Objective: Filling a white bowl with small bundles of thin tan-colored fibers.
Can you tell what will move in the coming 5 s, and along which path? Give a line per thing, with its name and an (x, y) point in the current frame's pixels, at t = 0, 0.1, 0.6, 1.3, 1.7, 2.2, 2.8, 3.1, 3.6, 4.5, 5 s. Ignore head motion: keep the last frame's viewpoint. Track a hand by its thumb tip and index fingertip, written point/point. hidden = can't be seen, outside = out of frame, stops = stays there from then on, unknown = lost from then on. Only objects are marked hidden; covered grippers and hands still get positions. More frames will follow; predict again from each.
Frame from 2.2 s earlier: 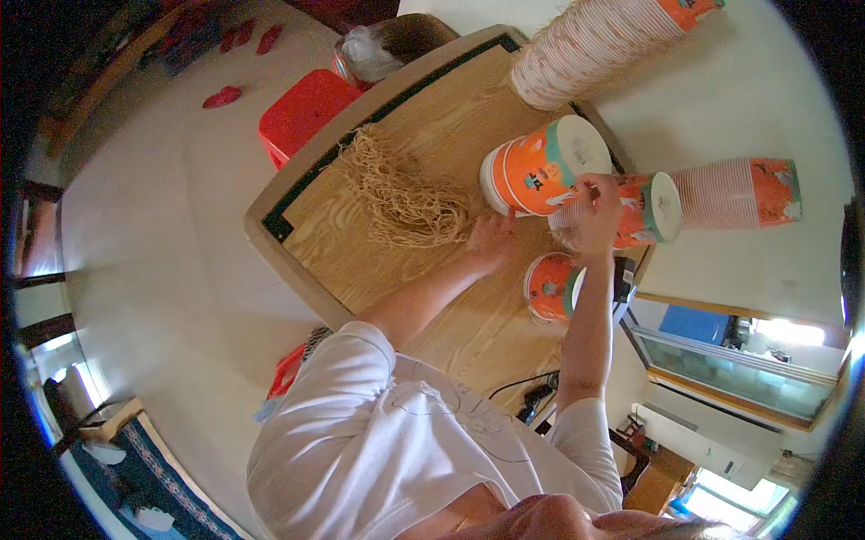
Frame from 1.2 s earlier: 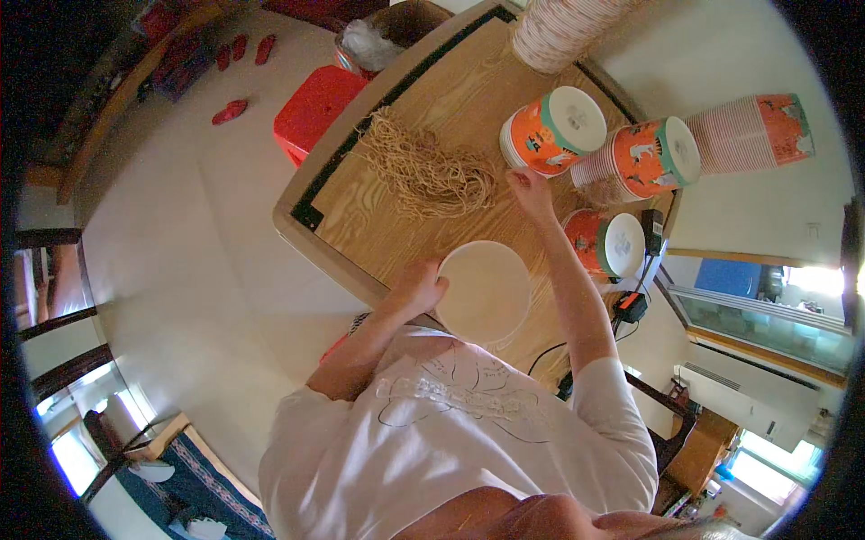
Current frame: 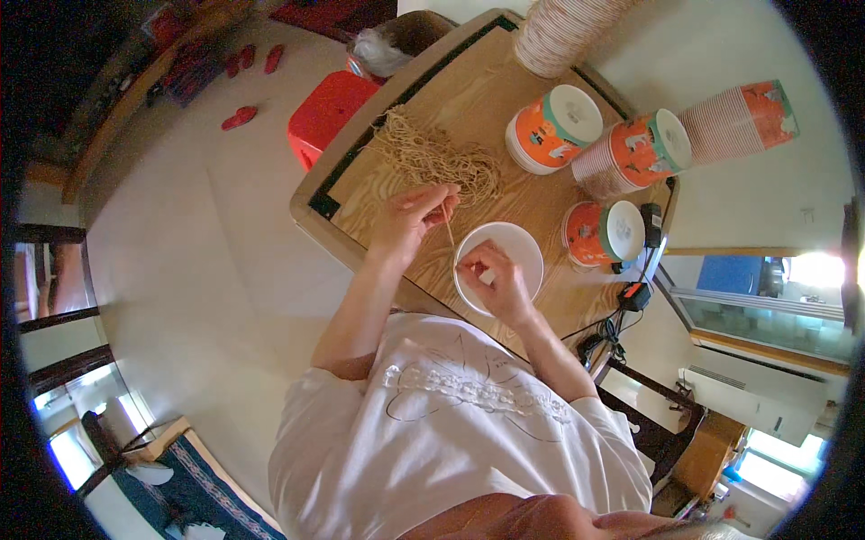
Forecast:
orange and white paper bucket: (500, 267) (500, 267) (492, 271) (487, 292) (485, 293) (490, 292) (487, 292) (466, 284) (450, 274) stops
tan twine strand: (449, 229) (438, 240) (410, 294) (462, 271) (488, 260) (494, 255) (487, 254) (494, 249) (488, 253) (494, 242) (490, 243)
left hand: (439, 188)/(452, 187) (426, 191)/(441, 190) (445, 231)/(458, 232) (486, 268)/(487, 269) (488, 263)/(485, 261) (492, 260)/(488, 256) (494, 260)/(489, 256) (488, 255)/(483, 252) (481, 252)/(478, 250) stops
right hand: (465, 271)/(466, 265) (455, 289)/(455, 284) (488, 252)/(491, 234) (512, 273)/(513, 251) (507, 258)/(505, 264) (516, 249)/(513, 256) (512, 251)/(512, 251) (505, 259)/(508, 247) (496, 255)/(495, 246) (508, 241)/(505, 238) (504, 245)/(502, 241)

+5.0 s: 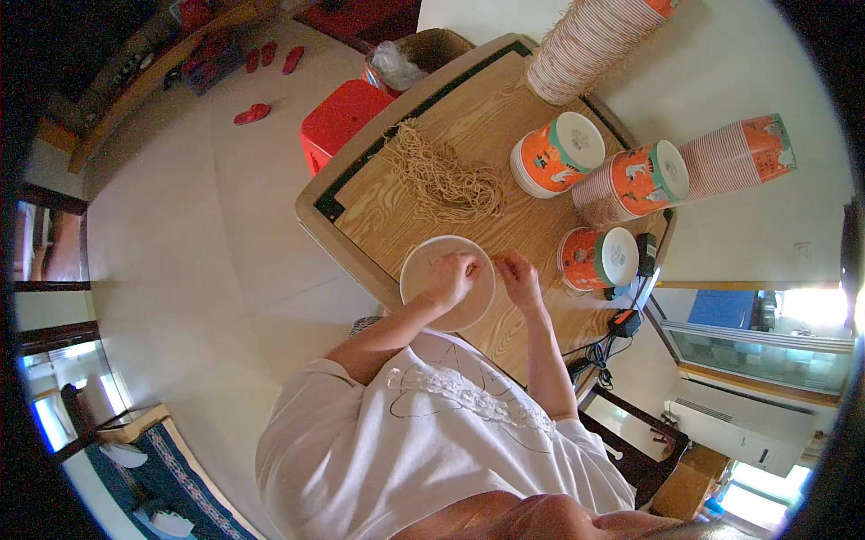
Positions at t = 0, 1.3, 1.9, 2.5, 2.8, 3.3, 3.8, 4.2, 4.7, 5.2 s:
orange and white paper bucket: (447, 283) (496, 311) stops
tan twine strand: (488, 259) (418, 271) (419, 270) (417, 269) (418, 269) (418, 269) (487, 264) stops
left hand: (477, 269)/(474, 267) (486, 266)/(477, 260) (493, 266)/(490, 262) (491, 265)/(487, 261) (490, 265)/(486, 262) (488, 265)/(484, 262) (481, 275)/(482, 266) (491, 269)/(490, 263) (490, 257)/(491, 262) (487, 256)/(490, 261)

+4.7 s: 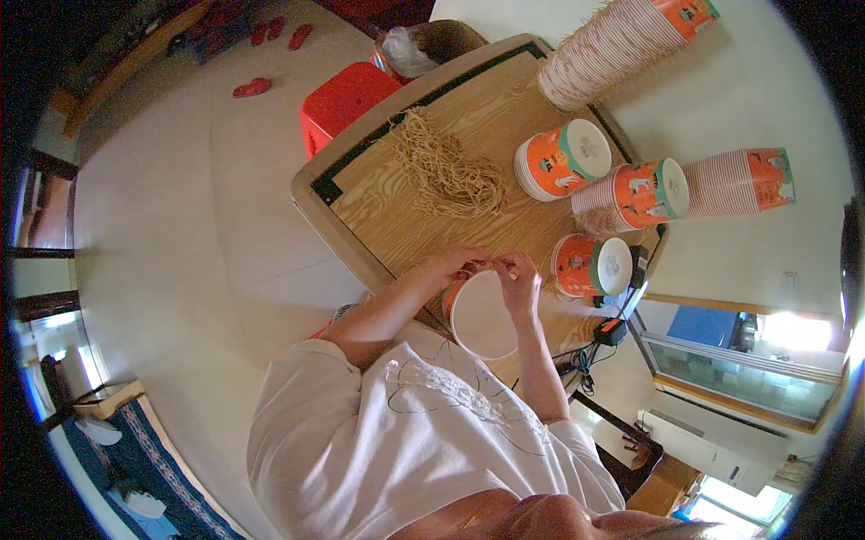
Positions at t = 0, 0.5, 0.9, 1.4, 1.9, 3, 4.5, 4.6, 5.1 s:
left hand: (487, 255)/(487, 260) (484, 254)/(486, 259) (483, 256)/(487, 257) (484, 254)/(486, 256) (487, 262)/(485, 257) (474, 249)/(474, 251) (472, 243)/(471, 241) (478, 239)/(477, 236) (487, 241)/(487, 236)

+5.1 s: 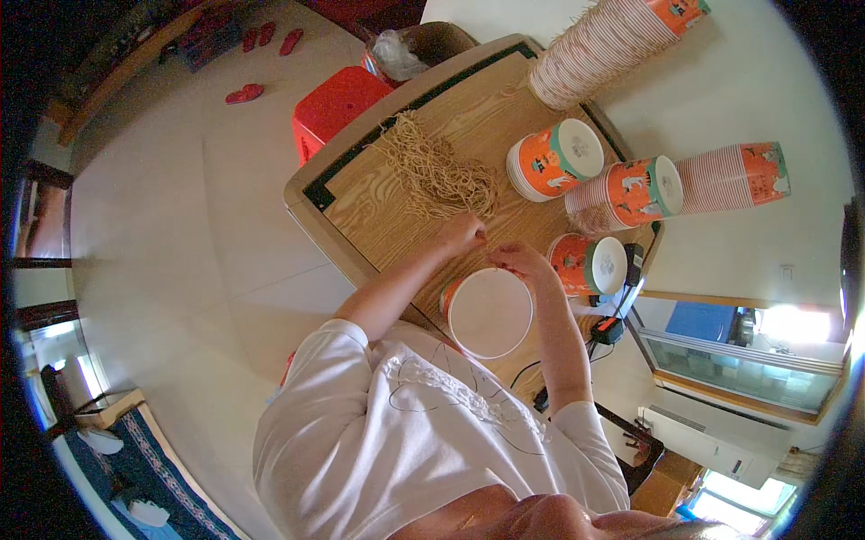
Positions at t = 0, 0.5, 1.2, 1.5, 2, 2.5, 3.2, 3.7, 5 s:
orange and white paper bucket: (488, 312) (489, 316) (495, 275) (481, 275) (473, 277) (473, 277) (452, 280) (439, 279) (441, 277)
tan twine strand: (487, 250) (487, 256) (460, 220) (472, 237) (462, 284) (469, 281) (482, 263) (480, 260) (482, 243)
left hand: (481, 244)/(482, 239) (478, 246)/(475, 238) (413, 218)/(426, 215) (422, 217)/(437, 207) (482, 257)/(477, 253) (497, 262)/(494, 257) (474, 254)/(471, 252) (469, 258)/(467, 254) (473, 240)/(476, 232)
right hand: (490, 254)/(492, 261) (496, 266)/(498, 271) (536, 274)/(544, 253) (498, 316)/(510, 294) (517, 275)/(527, 256) (501, 259)/(499, 255) (494, 263)/(502, 260) (493, 264)/(491, 258) (493, 246)/(490, 247)

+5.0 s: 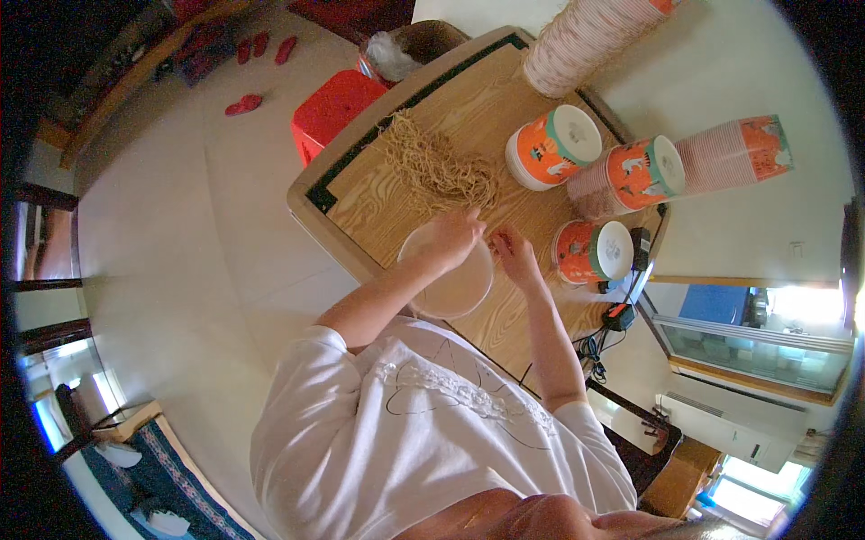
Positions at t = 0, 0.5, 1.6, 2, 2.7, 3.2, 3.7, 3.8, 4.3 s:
orange and white paper bucket: (446, 271) (494, 305) (489, 309) stops
tan twine strand: (485, 235) (487, 247) (479, 255) stops
left hand: (476, 232)/(478, 224) (487, 258)/(485, 253) (471, 261)/(467, 262) (469, 266)/(478, 262) (478, 257)/(481, 260) (473, 253)/(476, 257) (473, 257)/(477, 258) (475, 258)/(478, 258) (470, 259)/(468, 259)
right hand: (496, 237)/(494, 238) (494, 246)/(494, 243) (492, 251)/(494, 249) (490, 256)/(489, 252) (491, 259)/(494, 254) (489, 265)/(492, 260) (490, 272)/(489, 263) (491, 268)/(492, 259) (482, 262)/(487, 253)

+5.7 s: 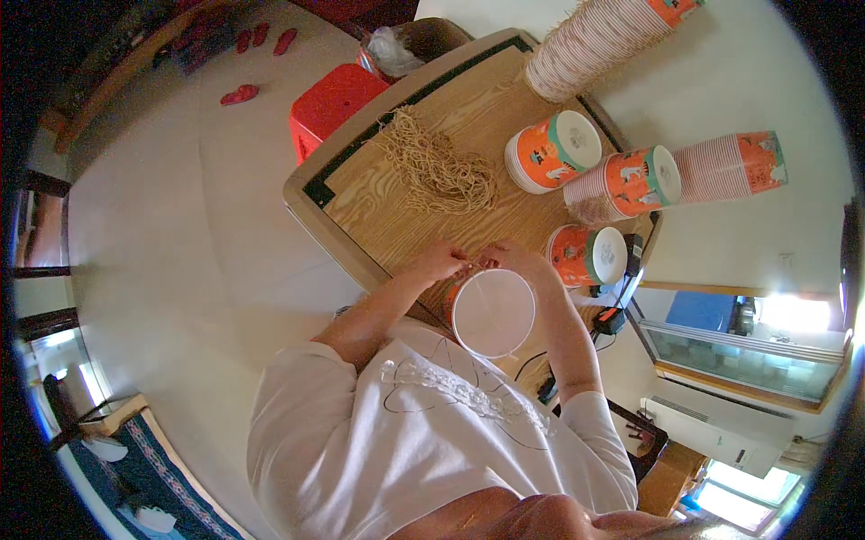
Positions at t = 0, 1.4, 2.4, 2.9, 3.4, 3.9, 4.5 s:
orange and white paper bucket: (492, 312) (493, 314) (638, 273) (631, 255) (592, 263) (599, 254) (599, 254)
left hand: (470, 267)/(469, 268) (458, 304)/(471, 282) (607, 289)/(624, 237) (604, 261)/(632, 226) unknown
right hand: (486, 270)/(487, 264) (529, 283)/(533, 269) (657, 303)/(660, 290) (633, 293)/(641, 285) (598, 296)/(608, 288) (632, 285)/(640, 282) (573, 174)/(578, 162)

